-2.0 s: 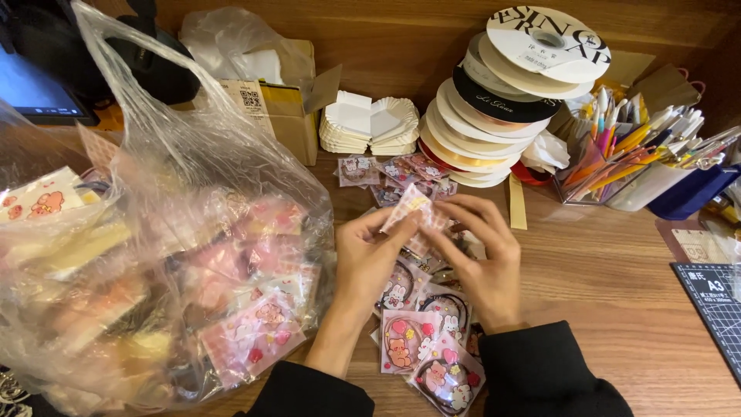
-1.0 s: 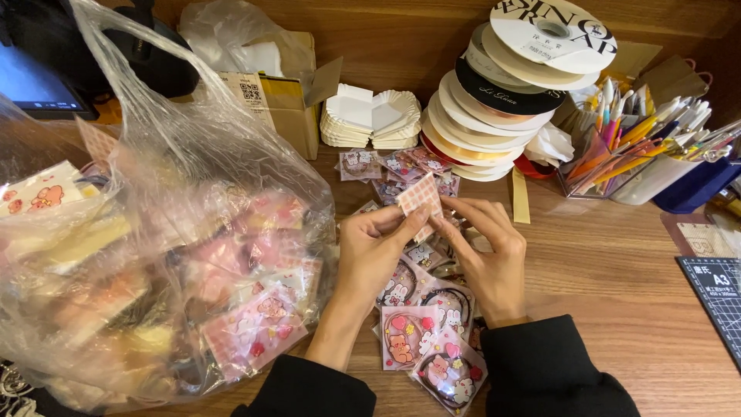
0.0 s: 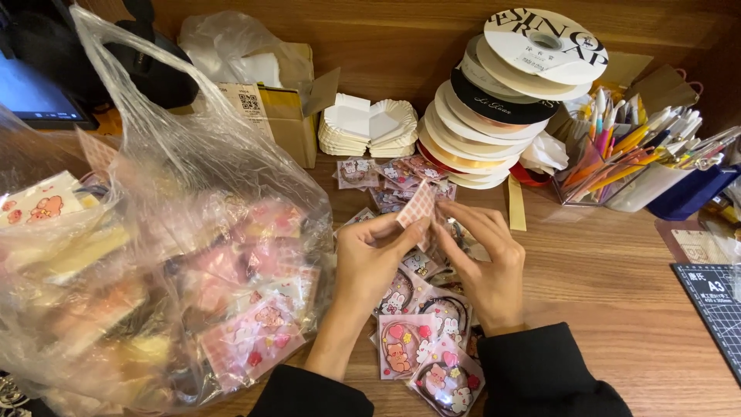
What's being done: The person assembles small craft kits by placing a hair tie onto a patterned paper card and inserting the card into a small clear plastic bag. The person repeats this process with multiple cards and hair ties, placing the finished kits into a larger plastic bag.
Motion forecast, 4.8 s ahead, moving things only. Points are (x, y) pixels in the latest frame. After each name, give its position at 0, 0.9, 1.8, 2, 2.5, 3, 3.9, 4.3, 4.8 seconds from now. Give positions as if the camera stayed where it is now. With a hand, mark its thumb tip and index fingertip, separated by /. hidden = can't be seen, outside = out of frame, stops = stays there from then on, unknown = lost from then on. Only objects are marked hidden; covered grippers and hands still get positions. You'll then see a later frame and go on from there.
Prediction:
peach checkered card packet: (418, 208) (415, 209) (417, 213) (417, 213) (432, 217) (439, 236) (427, 221) (422, 220) (436, 224)
black hair tie: hidden hidden hidden hidden hidden (460, 228) (454, 217) (510, 216) (502, 231)
left hand: (430, 227)/(424, 214) (416, 218)/(408, 208) (421, 222)/(410, 208) (421, 223)/(411, 208) (432, 232)/(430, 211) (427, 243)/(428, 220) (419, 233)/(414, 217) (418, 233)/(404, 201) (434, 236)/(425, 218)
right hand: (436, 229)/(440, 209) (440, 223)/(447, 206) (438, 221)/(436, 212) (436, 227)/(434, 216) (450, 220)/(450, 215) (479, 220)/(477, 212) (462, 213)/(446, 209) (522, 200)/(514, 204) (508, 197)/(499, 225)

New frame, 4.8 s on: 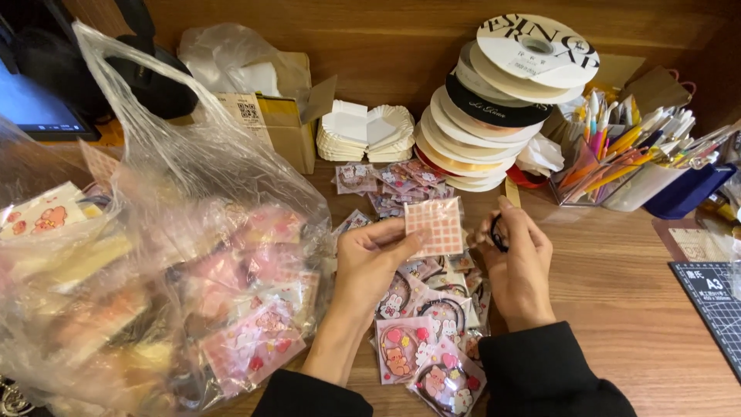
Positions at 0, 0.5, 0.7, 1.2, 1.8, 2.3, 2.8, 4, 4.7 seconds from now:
peach checkered card packet: (433, 226) (439, 226) (441, 225) (441, 226) (448, 233) (448, 233) (447, 233) (424, 242) (412, 234)
black hair tie: (499, 232) (522, 210) (518, 208) (499, 214) (495, 218) (496, 220) (498, 221) (489, 221) (443, 245)
left hand: (431, 237)/(422, 220) (422, 230)/(422, 223) (425, 228)/(425, 222) (430, 229)/(429, 220) (438, 238)/(434, 226) (438, 237)/(435, 227) (443, 237)/(440, 227) (412, 222)/(420, 222) (417, 222)/(422, 217)
right hand: (504, 199)/(496, 226) (497, 201)/(503, 200) (498, 200)/(499, 206) (476, 205)/(466, 221) (452, 217)/(448, 210) (446, 220)/(445, 215) (444, 218)/(442, 216) (442, 223)/(439, 230) (414, 251)/(439, 257)

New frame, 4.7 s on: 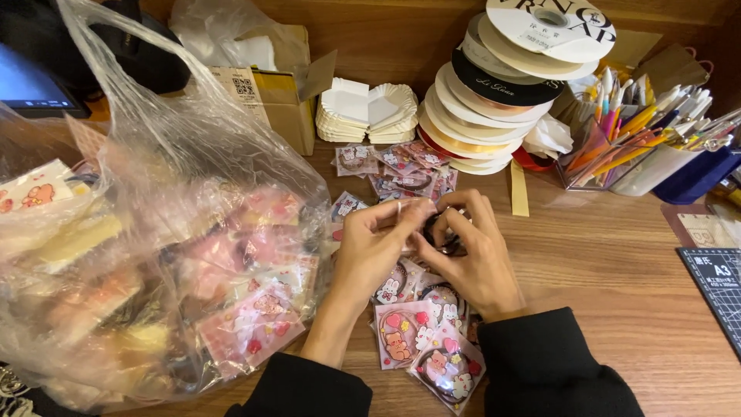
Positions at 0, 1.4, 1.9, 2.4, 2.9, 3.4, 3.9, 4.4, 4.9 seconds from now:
peach checkered card packet: (415, 220) (295, 154) (79, 150) (48, 181) stops
black hair tie: (446, 232) (292, 151) (42, 190) hidden hidden hidden hidden hidden hidden
pink gingham card packet: (447, 367) hidden hidden (401, 317) (442, 227) (427, 214) (429, 210) (437, 223) (403, 218)
cartoon packet with tan hair tie: (404, 334) hidden hidden (373, 360) (428, 325) stops
left hand: (420, 207)/(425, 203) (251, 152)/(327, 146) (156, 127)/(217, 103) (361, 178)/(381, 189) (421, 220)/(426, 207) (411, 231)/(389, 191) (408, 224)/(391, 184) (425, 240)/(442, 218) (412, 221)/(408, 213)
right hand: (416, 237)/(442, 244) (315, 134)/(312, 126) (59, 162)/(34, 126) (385, 368)/(368, 275) (440, 238)/(452, 229) (424, 224)/(428, 248) (429, 220)/(432, 221) (453, 215)/(437, 233) (418, 234)/(426, 210)

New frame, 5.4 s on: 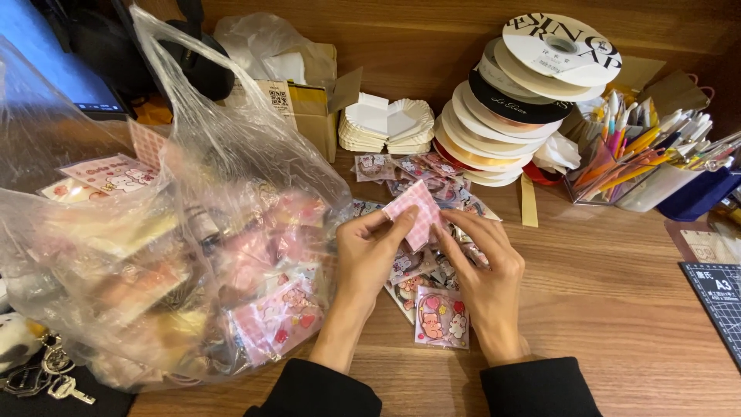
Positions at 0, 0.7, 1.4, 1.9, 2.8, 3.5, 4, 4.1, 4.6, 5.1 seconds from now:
pink gingham card packet: (415, 213) (411, 215) (420, 215) (424, 215) (435, 220) (436, 225) (431, 213) (430, 213) (430, 217) (433, 221)
brown hair tie: hidden hidden hidden hidden hidden hidden (474, 213) (472, 217) (473, 228) (476, 223)
left hand: (416, 216)/(409, 206) (424, 228)/(410, 205) (430, 229)/(418, 204) (426, 233)/(417, 209) (423, 224)/(429, 222) (419, 217)/(415, 215) (420, 216)/(421, 220) (418, 215)/(418, 218) (420, 215)/(417, 215) (419, 219)/(414, 210)
right hand: (438, 232)/(441, 215) (437, 232)/(435, 222) (443, 227)/(442, 221) (450, 226)/(450, 224) (468, 223)/(472, 214) (474, 220)/(477, 214) (475, 215)/(479, 204) (483, 216)/(488, 206) (485, 223)/(461, 212) (470, 216)/(467, 218)

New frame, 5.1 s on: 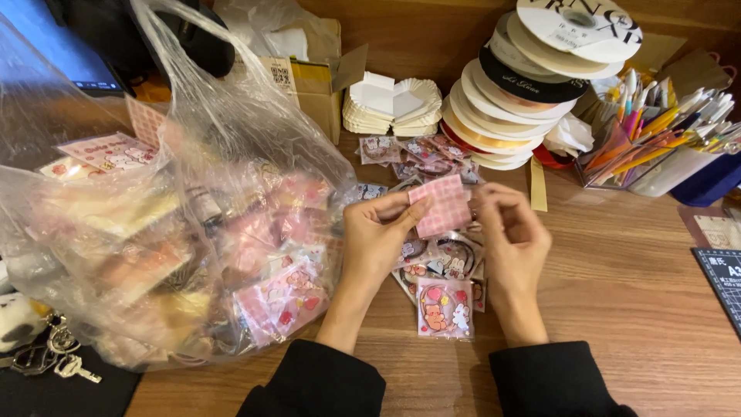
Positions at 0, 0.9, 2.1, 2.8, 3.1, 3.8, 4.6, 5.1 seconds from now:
pink gingham card packet: (440, 206) (448, 219) (454, 223) (434, 225) (436, 222) (437, 228) (439, 226) (441, 216)
brown hair tie: (484, 208) (517, 219) (501, 225) (495, 228) (498, 227) (496, 224) (448, 215) (445, 208)
left hand: (426, 204)/(420, 195) (448, 224)/(445, 209) (455, 225)/(450, 216) (443, 208)/(438, 202) (435, 196)/(441, 206) (434, 201)/(444, 210) (441, 224)/(437, 202) (436, 213)/(435, 186)
right hand: (479, 201)/(475, 204) (490, 195)/(482, 196) (451, 206)/(458, 210) (445, 209)/(447, 211) (452, 203)/(451, 206) (539, 188)/(475, 173) (471, 202)/(453, 193) (461, 204)/(459, 203)

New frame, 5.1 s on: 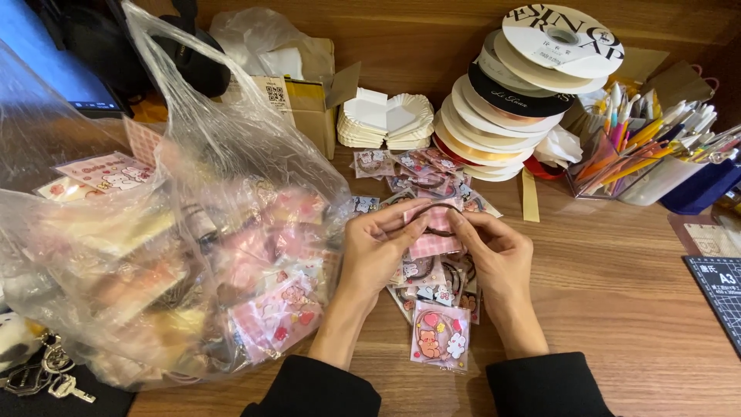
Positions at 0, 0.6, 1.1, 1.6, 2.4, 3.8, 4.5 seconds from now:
pink gingham card packet: (433, 227) (425, 214) (443, 220) (442, 210) (438, 213) outside outside
left hand: (428, 224)/(427, 198) (415, 214)/(410, 198) (434, 220)/(436, 215) (422, 210)/(417, 203) (414, 207)/(412, 210) (85, 226)/(121, 164) (150, 174)/(142, 148)
right hand: (453, 216)/(451, 214) (448, 217)/(450, 213) (459, 209)/(460, 208) (451, 213)/(454, 221) (454, 216)/(452, 227) (57, 106)/(40, 88) (413, 187)/(415, 179)

